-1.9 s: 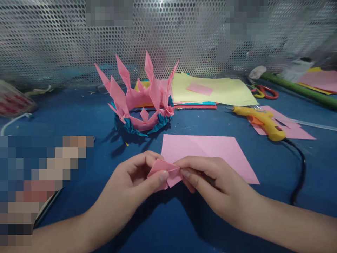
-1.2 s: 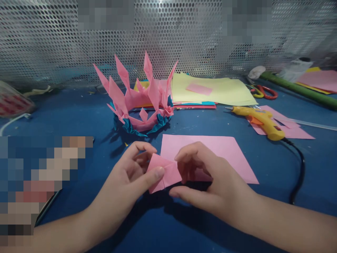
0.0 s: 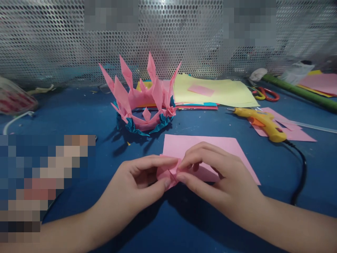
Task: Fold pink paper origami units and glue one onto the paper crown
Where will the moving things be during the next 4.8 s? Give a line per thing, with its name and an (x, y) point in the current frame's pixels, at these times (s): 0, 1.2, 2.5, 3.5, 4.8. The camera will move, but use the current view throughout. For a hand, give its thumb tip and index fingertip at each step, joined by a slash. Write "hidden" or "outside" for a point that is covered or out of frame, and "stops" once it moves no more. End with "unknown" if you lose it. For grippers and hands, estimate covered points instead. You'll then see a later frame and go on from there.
small folded pink origami paper: (170, 173) (171, 178) (168, 182) (179, 162) (178, 176)
left hand: (176, 178)/(179, 162) (177, 177)/(180, 172) (173, 178)/(177, 176) (178, 189)/(174, 158) (176, 174)/(179, 160)
right hand: (178, 173)/(181, 175) (173, 175)/(179, 186) (173, 181)/(177, 192) (182, 166)/(196, 178) (177, 178)/(178, 179)

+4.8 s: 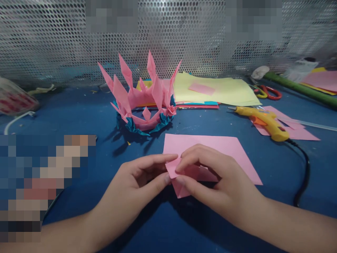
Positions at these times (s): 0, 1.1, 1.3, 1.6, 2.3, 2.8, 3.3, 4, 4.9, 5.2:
small folded pink origami paper: (179, 176) (178, 187) (178, 189) (178, 190) (178, 192) (176, 184) (169, 170) (166, 170) (171, 171) (172, 172)
left hand: (176, 175)/(179, 160) (182, 182)/(182, 170) (182, 180)/(184, 176) (185, 172)/(183, 167) (180, 186)/(182, 174) (180, 173)/(183, 165) (169, 159)/(158, 164) (170, 167)/(154, 166) (176, 175)/(183, 168) (176, 177)/(180, 165)
right hand: (178, 178)/(178, 179) (183, 178)/(186, 190) (184, 180)/(189, 190) (180, 181)/(188, 191) (176, 187)/(181, 179) (178, 179)/(174, 173) (179, 175)/(179, 162) (176, 176)/(172, 176) (180, 171)/(179, 178) (175, 181)/(178, 176)

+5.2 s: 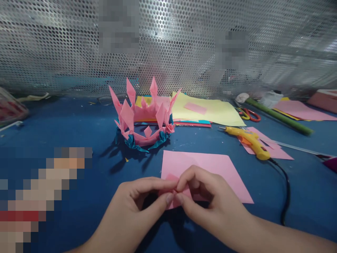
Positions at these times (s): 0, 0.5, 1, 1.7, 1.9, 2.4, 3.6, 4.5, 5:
small folded pink origami paper: (174, 193) (174, 195) (174, 193) (172, 189) (169, 186) (169, 187) (168, 183) (167, 188) (170, 181)
left hand: (178, 198)/(182, 185) (175, 201)/(176, 200) (172, 204)/(179, 190) (182, 189)/(181, 191) (182, 194)/(183, 191) (179, 176)/(175, 200) (177, 196)/(173, 197) (183, 197)/(177, 205) (184, 188)/(177, 206)
right hand: (177, 202)/(180, 197) (179, 202)/(177, 202) (192, 192)/(176, 182) (179, 190)/(176, 186) (180, 190)/(176, 189) (181, 197)/(172, 201) (183, 196)/(174, 203) (190, 195)/(173, 208) (186, 191)/(180, 201)

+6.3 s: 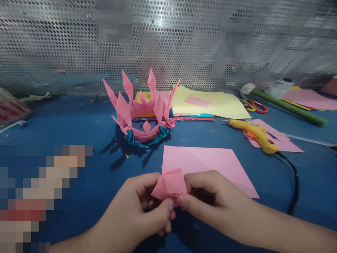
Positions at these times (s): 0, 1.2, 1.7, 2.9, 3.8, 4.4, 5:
small folded pink origami paper: (170, 186) (171, 193) (171, 193) (175, 196) (175, 206) (171, 197) (174, 189)
left hand: (183, 211)/(179, 204) (180, 204)/(183, 209) (176, 201)/(167, 214) (176, 189)/(182, 179) (177, 202)/(182, 184) (172, 186)/(172, 182) (179, 188)/(181, 200)
right hand: (171, 204)/(184, 221) (183, 196)/(181, 182) (183, 193)/(180, 198) (172, 191)/(181, 189) (175, 195)/(178, 201) (173, 214)/(182, 215) (178, 183)/(175, 187)

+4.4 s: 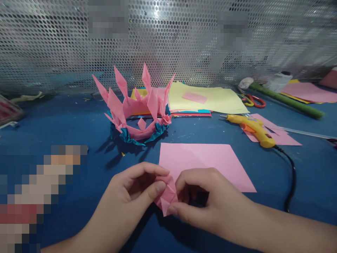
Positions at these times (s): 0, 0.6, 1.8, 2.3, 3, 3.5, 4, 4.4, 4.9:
small folded pink origami paper: (167, 194) (169, 187) (171, 190) (173, 195) (170, 190) (171, 200) (170, 199) (170, 196) (174, 201)
left hand: (168, 183)/(167, 179) (174, 185)/(176, 197) (176, 193)/(180, 190) (178, 192)/(177, 212) (172, 181)/(170, 205) (172, 178)/(171, 205) (172, 181)/(166, 205) (174, 180)/(168, 201) (174, 191)/(164, 187)
right hand: (168, 211)/(177, 212) (174, 180)/(170, 184) (170, 192)/(175, 194) (168, 205)/(181, 199) (167, 202)/(176, 201) (177, 226)/(177, 206) (179, 234)/(175, 205) (173, 221)/(174, 204) (176, 206)/(182, 211)

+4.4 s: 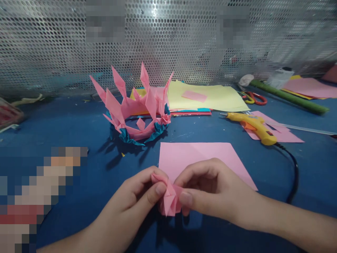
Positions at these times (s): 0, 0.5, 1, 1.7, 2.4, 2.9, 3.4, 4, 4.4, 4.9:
small folded pink origami paper: (170, 195) (173, 201) (176, 203) (177, 198) (172, 191) (170, 179) (168, 191) (168, 204) (178, 197) (173, 202)
left hand: (173, 180)/(167, 200) (174, 190)/(163, 186) (165, 195)/(163, 193) (168, 198)/(182, 201) (183, 222)/(184, 189) (174, 184)/(156, 161) (168, 174)/(156, 169) (172, 181)/(170, 183) (181, 186)/(174, 178) (167, 201)/(167, 217)
right hand: (172, 221)/(173, 204) (175, 205)/(181, 211) (175, 203)/(185, 215) (179, 198)/(180, 206) (174, 194)/(183, 194) (175, 189)/(171, 163) (173, 194)/(171, 200) (177, 211)/(166, 216) (180, 195)/(176, 205) (177, 203)/(177, 210)

